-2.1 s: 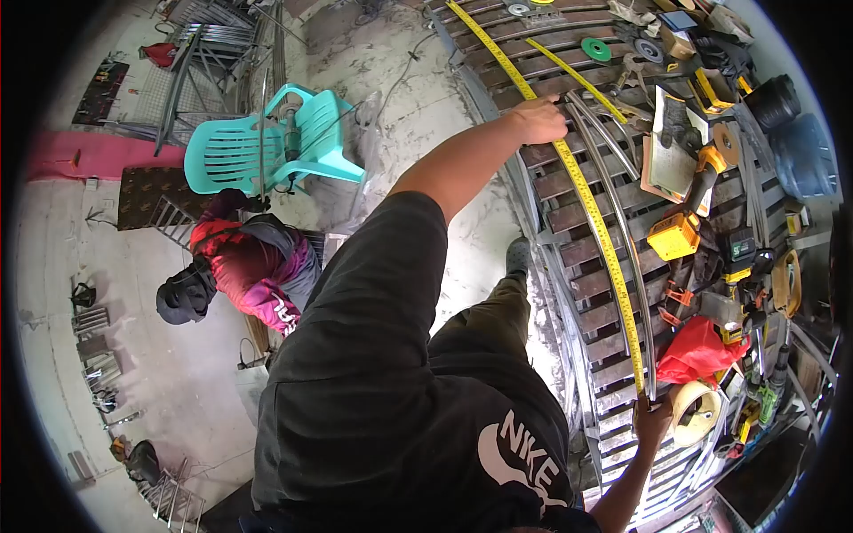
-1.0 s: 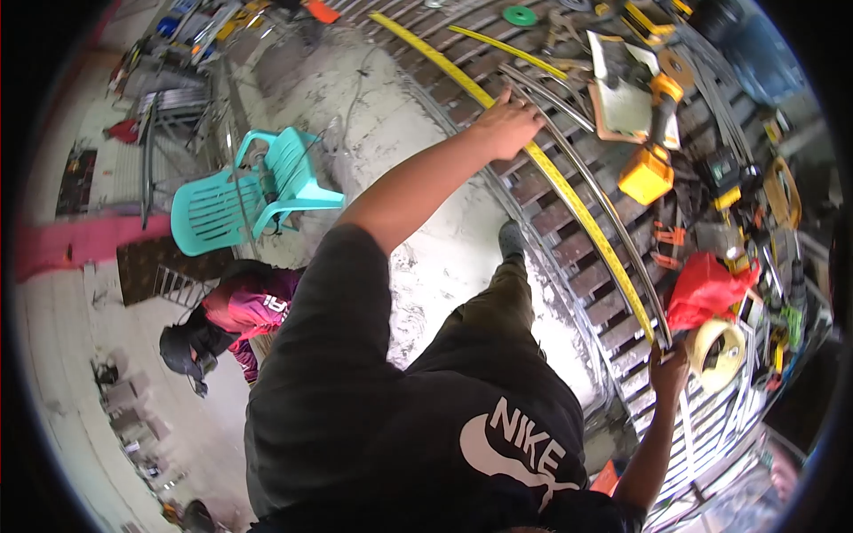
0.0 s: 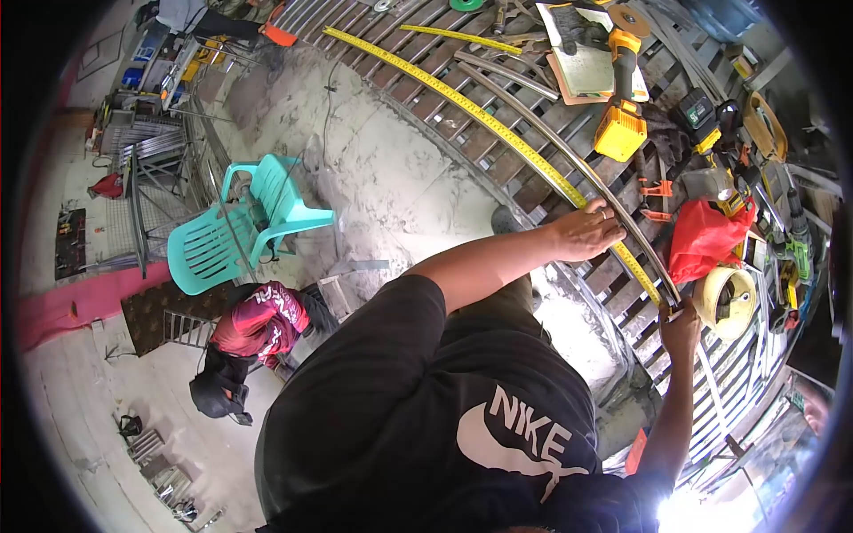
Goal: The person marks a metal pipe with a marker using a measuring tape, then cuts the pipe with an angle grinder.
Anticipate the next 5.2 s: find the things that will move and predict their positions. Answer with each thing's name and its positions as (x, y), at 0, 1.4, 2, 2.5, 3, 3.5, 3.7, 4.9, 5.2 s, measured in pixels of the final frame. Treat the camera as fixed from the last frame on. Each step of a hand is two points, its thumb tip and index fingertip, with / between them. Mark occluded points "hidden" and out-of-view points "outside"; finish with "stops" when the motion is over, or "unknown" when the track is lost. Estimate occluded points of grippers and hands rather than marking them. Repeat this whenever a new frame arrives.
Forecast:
yellow and grey tape measure: (668, 310) (665, 314) (664, 321) (665, 338) stops
white marker pen: hidden (662, 315) (647, 327) (633, 307) (639, 284) (647, 347) (626, 329) (626, 312) (623, 310)
left hand: (609, 240)/(618, 231) (598, 237)/(618, 253) stops
right hand: (666, 306)/(680, 301) (668, 318)/(677, 309) (655, 315)/(674, 316) (647, 298)/(655, 292) (648, 277)/(659, 272) (657, 316)/(644, 302) (634, 297)/(641, 297) (629, 283)/(636, 290) (628, 280)/(633, 288)

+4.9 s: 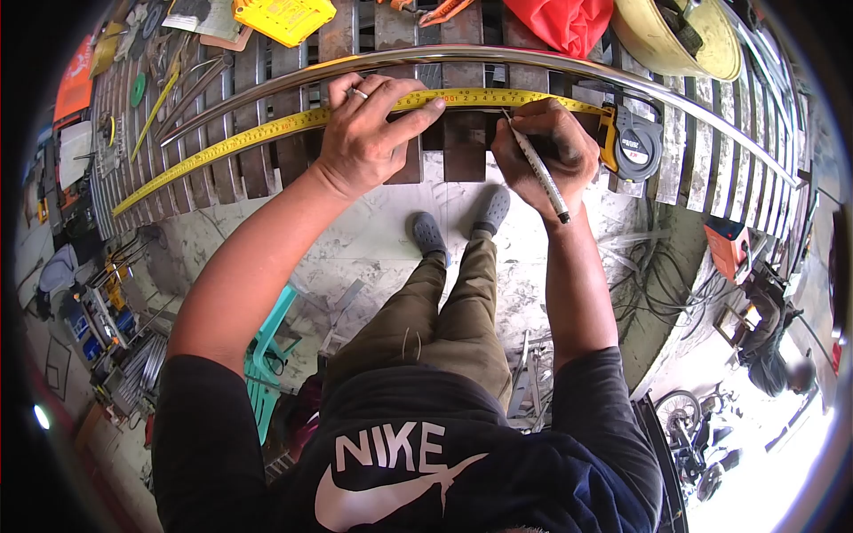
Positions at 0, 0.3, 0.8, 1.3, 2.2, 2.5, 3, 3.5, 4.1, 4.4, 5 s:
white marker pen: (537, 168) (531, 169) (529, 170) (528, 170) (528, 170) (531, 171) (530, 168) (530, 170) (530, 178) (531, 179) (504, 192)
right hand: (501, 125)/(518, 125) (497, 122)/(513, 126) (493, 123)/(510, 127) (491, 122)/(509, 124) (489, 124)/(509, 128) (493, 126)/(512, 130) (491, 123)/(509, 125) (490, 127)/(510, 129) (497, 129)/(515, 137) (499, 128)/(516, 136) (495, 134)/(504, 145)

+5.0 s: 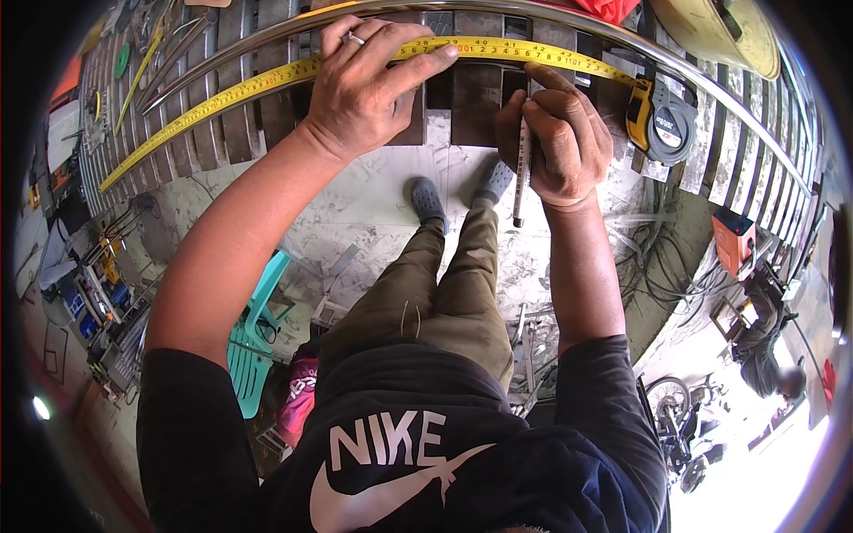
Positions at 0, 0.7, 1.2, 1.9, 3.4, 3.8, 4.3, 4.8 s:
yellow and grey tape measure: (662, 124) (663, 116) (664, 111) (666, 113) (620, 192) (469, 102) (697, 215) (683, 131)
white marker pen: (522, 160) (521, 154) (524, 154) (524, 147) hidden hidden (711, 241) (658, 179)
short yellow flexible strip: (137, 81) (137, 81) (137, 81) (137, 81) (137, 81) (137, 81) (143, 82) (187, 95)
left hand: (403, 68)/(458, 51) (411, 66)/(455, 46) (417, 64)/(453, 45) (416, 64)/(458, 43) (182, 145)/(169, 127) (105, 195)/(65, 191) (139, 88)/(137, 75) (183, 116)/(174, 110)
right hand: (516, 93)/(526, 106) (528, 86)/(535, 103) (526, 88)/(532, 94) (498, 76)/(528, 87) (609, 184)/(646, 132) (391, 118)/(472, 55) (663, 197)/(732, 218) (661, 117)/(712, 116)

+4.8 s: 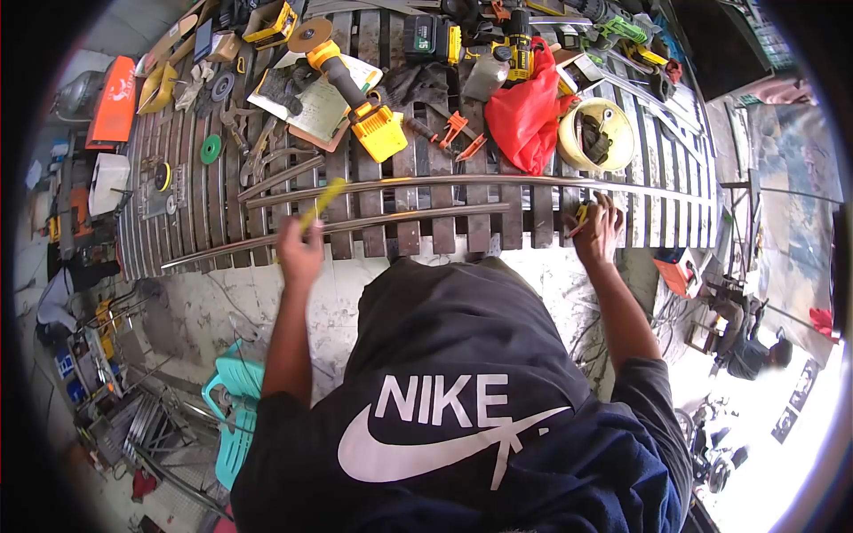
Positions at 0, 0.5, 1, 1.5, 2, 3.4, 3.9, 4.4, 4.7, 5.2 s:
shiny steel pipe: (346, 225) (347, 221) (333, 199) (309, 189) (301, 193) (322, 180) (310, 177) (304, 183) (297, 183) (290, 179)
white marker pen: (561, 247) (529, 231) (571, 247) (548, 290) (551, 291) (526, 298) (573, 297) (579, 327) (577, 368) (589, 347)
short yellow flexible strip: (317, 209) (386, 218) (348, 219) (289, 221) (299, 252) (424, 196) (426, 191) (417, 206) (403, 215) (410, 192)
left hand: (316, 222)/(305, 216) (383, 225)/(387, 209) (333, 228)/(338, 203) (280, 236)/(277, 211) (315, 279)/(327, 252) (434, 238)/(403, 121) (416, 225)/(468, 203) (410, 237)/(465, 203) (387, 239)/(460, 232) (394, 224)/(470, 232)
right hand: (566, 216)/(590, 205) (517, 216)/(515, 202) (533, 209)/(570, 214) (502, 227)/(542, 250) (498, 213)/(555, 233) (467, 221)/(503, 217) (483, 201)/(563, 216) (497, 219)/(574, 246) (469, 236)/(583, 267) (475, 210)/(591, 244)

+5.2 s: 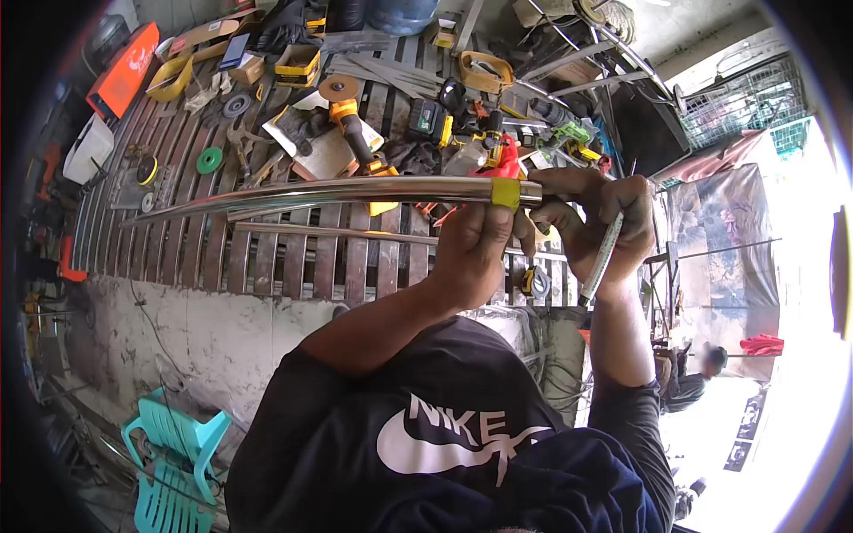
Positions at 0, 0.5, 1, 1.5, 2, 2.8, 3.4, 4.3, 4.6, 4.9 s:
white marker pen: (602, 256) (601, 263) (600, 270) (599, 274) (643, 265) (637, 278) (602, 292) (587, 290) (592, 278) (602, 262)
short yellow flexible strip: (505, 193) (510, 200) (511, 203) (512, 207) (512, 208) (514, 209) stops
left hand: (503, 204)/(524, 225) (507, 217)/(521, 238) (507, 223)/(522, 242) (508, 225)/(519, 248) (508, 221)/(526, 248) (510, 221)/(539, 219) (510, 223)/(540, 214) (515, 223)/(538, 215) stops
right hand: (544, 202)/(599, 206) (540, 207)/(596, 210) (544, 211)/(596, 216) (549, 213)/(595, 220) (614, 247)/(622, 208) (574, 256)/(589, 233) (543, 269)/(565, 244) (528, 270)/(554, 242) (527, 265)/(553, 235) (545, 243)/(559, 225)

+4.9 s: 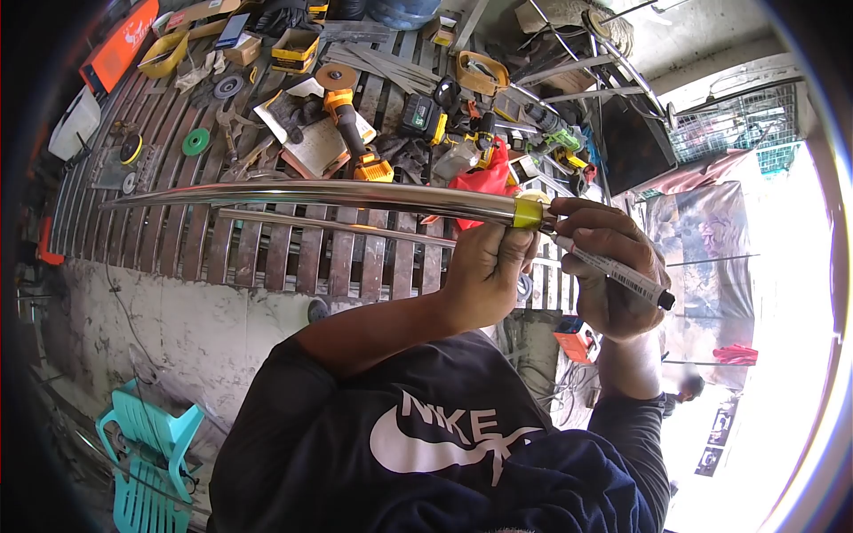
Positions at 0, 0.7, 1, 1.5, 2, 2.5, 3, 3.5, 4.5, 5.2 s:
shiny steel pipe: (348, 193) (346, 197) (346, 197) (345, 200) (347, 201) (346, 204) (346, 204) (347, 204) (358, 189) (316, 231)
white marker pen: (613, 270) (628, 212) (621, 187) (604, 156) (583, 148) (568, 150) (554, 160) (543, 168) (600, 231) (503, 262)
short yellow flexible strip: (528, 215) (526, 218) (527, 220) (527, 222) (527, 225) (526, 227) (526, 228) (526, 227) (508, 211) (302, 306)
left hand: (527, 228)/(543, 223) (527, 230)/(530, 249) (526, 232)/(534, 246) (525, 235)/(530, 250) (524, 237)/(536, 245) (524, 239)/(528, 255) (524, 240)/(525, 257) (521, 239)/(543, 230) (513, 226)/(518, 242) (296, 326)/(272, 322)
right hand: (558, 249)/(577, 233) (580, 225)/(588, 193) (579, 206)/(585, 174) (574, 178)/(570, 145) (565, 157)/(554, 137) (560, 152)/(540, 144) (551, 159)/(534, 162) (538, 166)/(528, 182) (534, 220)/(561, 202) (469, 262)/(482, 248)

